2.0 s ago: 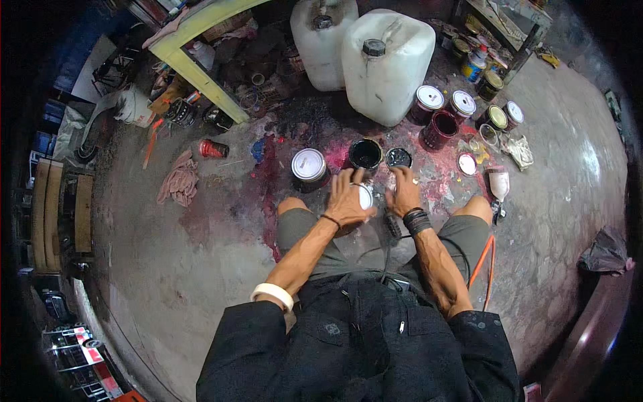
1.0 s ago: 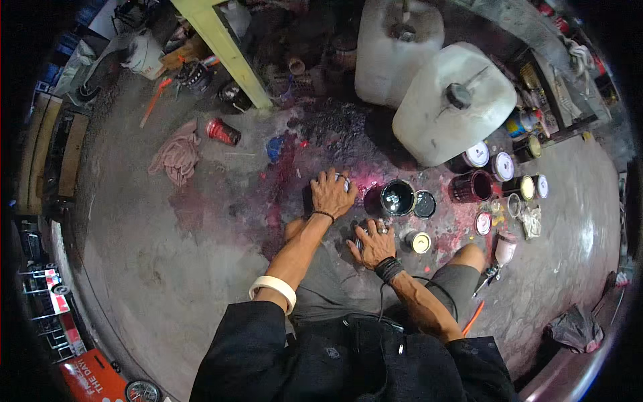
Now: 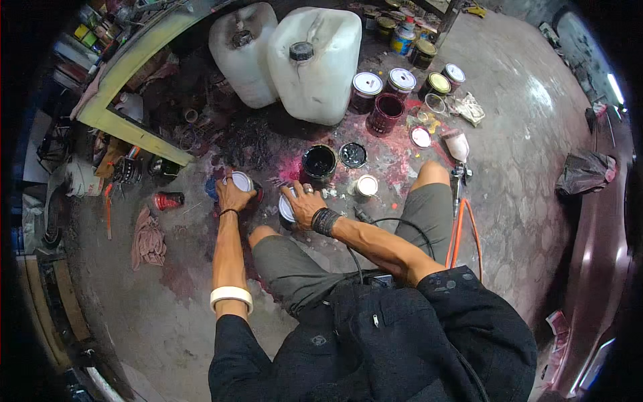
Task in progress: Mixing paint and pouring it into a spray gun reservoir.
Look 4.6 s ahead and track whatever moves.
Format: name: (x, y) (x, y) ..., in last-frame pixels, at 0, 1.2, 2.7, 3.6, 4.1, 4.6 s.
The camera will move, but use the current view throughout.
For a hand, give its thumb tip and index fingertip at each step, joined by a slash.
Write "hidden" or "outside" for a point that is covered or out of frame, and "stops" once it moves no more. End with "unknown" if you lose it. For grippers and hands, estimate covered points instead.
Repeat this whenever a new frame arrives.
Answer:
small blue tin: (367, 187) (359, 178) (340, 152) (341, 150) (347, 181) (346, 189)
small gold tin lid: (368, 185) (360, 176) (318, 217) (317, 215) (330, 181) (344, 187)
left hand: (255, 193)/(227, 165) (353, 185)/(353, 180) (326, 213)/(325, 211) (325, 212)/(324, 210) (326, 194)/(324, 190) (346, 201)/(344, 194)
right hand: (296, 221)/(288, 190) (354, 190)/(363, 162) (346, 164)/(341, 138) (341, 163)/(342, 135) (348, 194)/(350, 163) (346, 199)/(346, 170)

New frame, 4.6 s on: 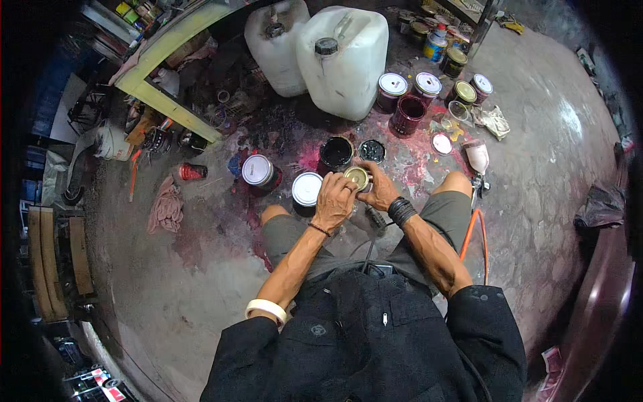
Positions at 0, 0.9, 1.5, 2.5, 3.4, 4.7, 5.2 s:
blue-labelled paint can with plain white lid: (307, 192) (311, 190) (313, 188) (315, 188) (312, 190) (417, 147) (416, 148)
small blue tin: (358, 181) (343, 206) (342, 211) (350, 209) (434, 158) stops
small gold tin lid: (356, 179) (341, 206) hidden (348, 209) (434, 156) (439, 157) (439, 157)
left hand: (355, 192)/(354, 185) (312, 189)/(303, 175) (327, 186)/(311, 169) (334, 189)/(308, 163) (320, 203)/(298, 171) (422, 162)/(404, 124) (372, 166)/(384, 143)
right hand: (358, 192)/(361, 163) (340, 218)/(341, 195) (332, 208)/(335, 198) (350, 215)/(344, 191) (430, 161)/(439, 148) (462, 171)/(469, 165) (465, 171)/(470, 169)

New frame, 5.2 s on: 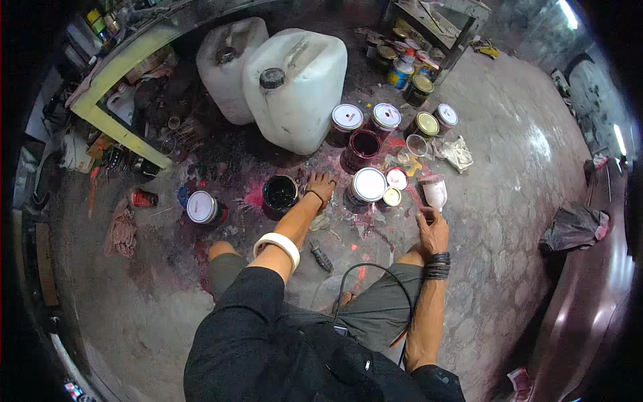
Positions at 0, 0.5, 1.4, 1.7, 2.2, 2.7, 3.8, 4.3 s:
dark red paint can with marked white lid: (206, 209) (206, 209) (206, 209) (206, 209) (206, 209) (208, 207) (483, 172) (466, 176)
gold can lid with black-painted underside: (320, 187) (300, 176) (258, 187) (317, 212) (325, 225) stops
left hand: (322, 202)/(335, 177) (315, 193)/(309, 164) (272, 200)/(254, 190) (323, 228)/(308, 212) (287, 217)/(280, 224) (217, 210)/(196, 185) (368, 211)/(351, 148) (185, 301)/(180, 298)
right hand: (419, 214)/(424, 211) (414, 207)/(417, 203) (405, 202)/(410, 199) (403, 201)/(409, 198) (404, 202)/(410, 199) (399, 203)/(405, 198) (458, 179)/(482, 170) (451, 175)/(469, 176)

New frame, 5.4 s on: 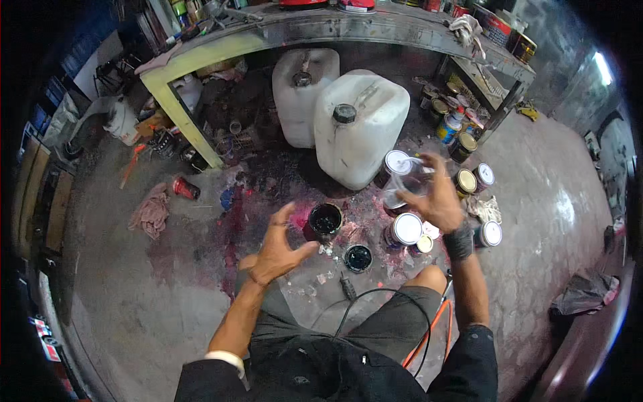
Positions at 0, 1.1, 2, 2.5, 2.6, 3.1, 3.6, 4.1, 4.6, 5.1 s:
clear plastic cup: (408, 182) (274, 238) (271, 242) (274, 231) (275, 231) (275, 232) (274, 230) (275, 231) (276, 231) (280, 221)
white jerrycan with black cap: (360, 127) (354, 127) (359, 116) (364, 107) (358, 108) (348, 107) stops
dark jerrycan screw cap: (302, 79) (302, 79) (302, 79) (302, 79) (302, 79) (309, 75) (332, 60) (331, 53) (323, 63) (319, 66)
left hand: (311, 246)/(289, 206) (285, 246)/(263, 230) (283, 247)/(261, 233) (286, 239)/(262, 223) (286, 239)/(263, 222) (286, 240)/(264, 224) (285, 237)/(264, 223) (284, 237)/(263, 222) (286, 236)/(265, 223) (290, 226)/(271, 213)
right hand: (403, 193)/(424, 157) (338, 133)/(356, 106) (356, 120)/(368, 89) (361, 106)/(371, 73) (349, 100)/(356, 66) (310, 82)/(313, 77) (328, 73)/(330, 52) (330, 63)/(329, 57) (318, 66)/(322, 56) (322, 71)/(327, 67)

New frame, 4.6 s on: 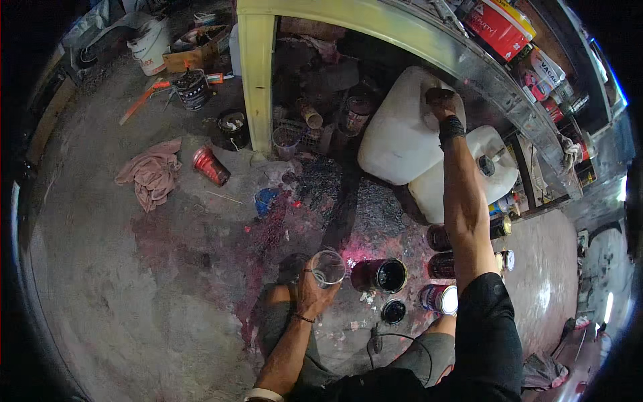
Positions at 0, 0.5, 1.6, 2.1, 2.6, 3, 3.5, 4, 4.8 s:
clear plastic cup: (328, 268) (336, 259) (329, 264) (330, 259) (329, 253) (339, 225) (336, 240) (325, 244) (319, 251)
white jerrycan with PU label: (409, 126) (409, 126) (409, 126) (403, 123) (406, 123) (405, 131) (389, 157) (371, 178) (364, 189)
dark jerrycan screw cap: (435, 96) (433, 99) (433, 83) (431, 82) (428, 93) (408, 119) (377, 167) (349, 208) (334, 232)
left hand: (342, 281)/(316, 255) (350, 272)/(327, 246) (345, 277)/(323, 249) (345, 272)/(322, 245) (344, 267)/(320, 239) (348, 242)/(324, 213) (346, 255)/(328, 228) (335, 259)/(315, 235) (325, 269)/(307, 243)
right hand: (424, 94)/(427, 84) (427, 103)/(431, 100) (433, 65)/(434, 67) (428, 68)/(430, 67) (419, 94)/(420, 86) (407, 112)/(421, 110) (371, 166)/(390, 156) (344, 206)/(364, 197) (330, 232)/(347, 223)

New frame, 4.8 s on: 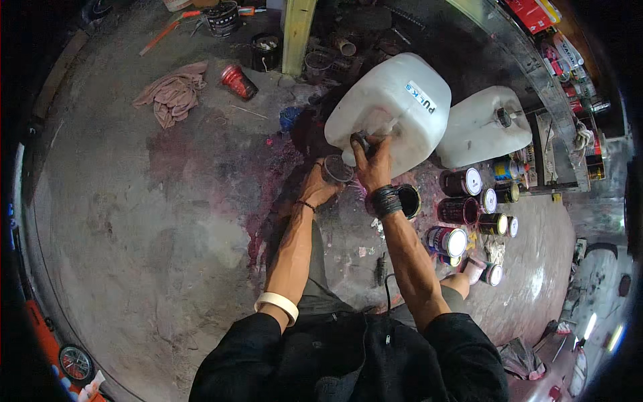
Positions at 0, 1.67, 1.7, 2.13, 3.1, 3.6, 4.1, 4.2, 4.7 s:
clear plastic cup: (338, 169) (338, 172) (340, 171) (354, 160) (396, 192) stops
white jerrycan with PU label: (389, 115) (388, 118) (389, 117) (416, 92) (434, 81) (443, 80) stops
dark jerrycan screw cap: (360, 142) (359, 148) (360, 144) (403, 99) hidden hidden hidden hidden hidden
left hand: (342, 187)/(326, 160) (342, 187)/(324, 159) (343, 187)/(325, 159) (364, 175)/(352, 149) (388, 203)/(399, 176) (387, 203)/(404, 183) (387, 202)/(409, 188) stops
right hand: (355, 143)/(371, 138) (353, 149)/(368, 144) (356, 146)/(371, 140) (401, 96)/(416, 92) (444, 40)/(441, 38) (435, 48)/(437, 49) (440, 49)/(440, 47) (441, 48)/(440, 46) (446, 45)/(446, 40)

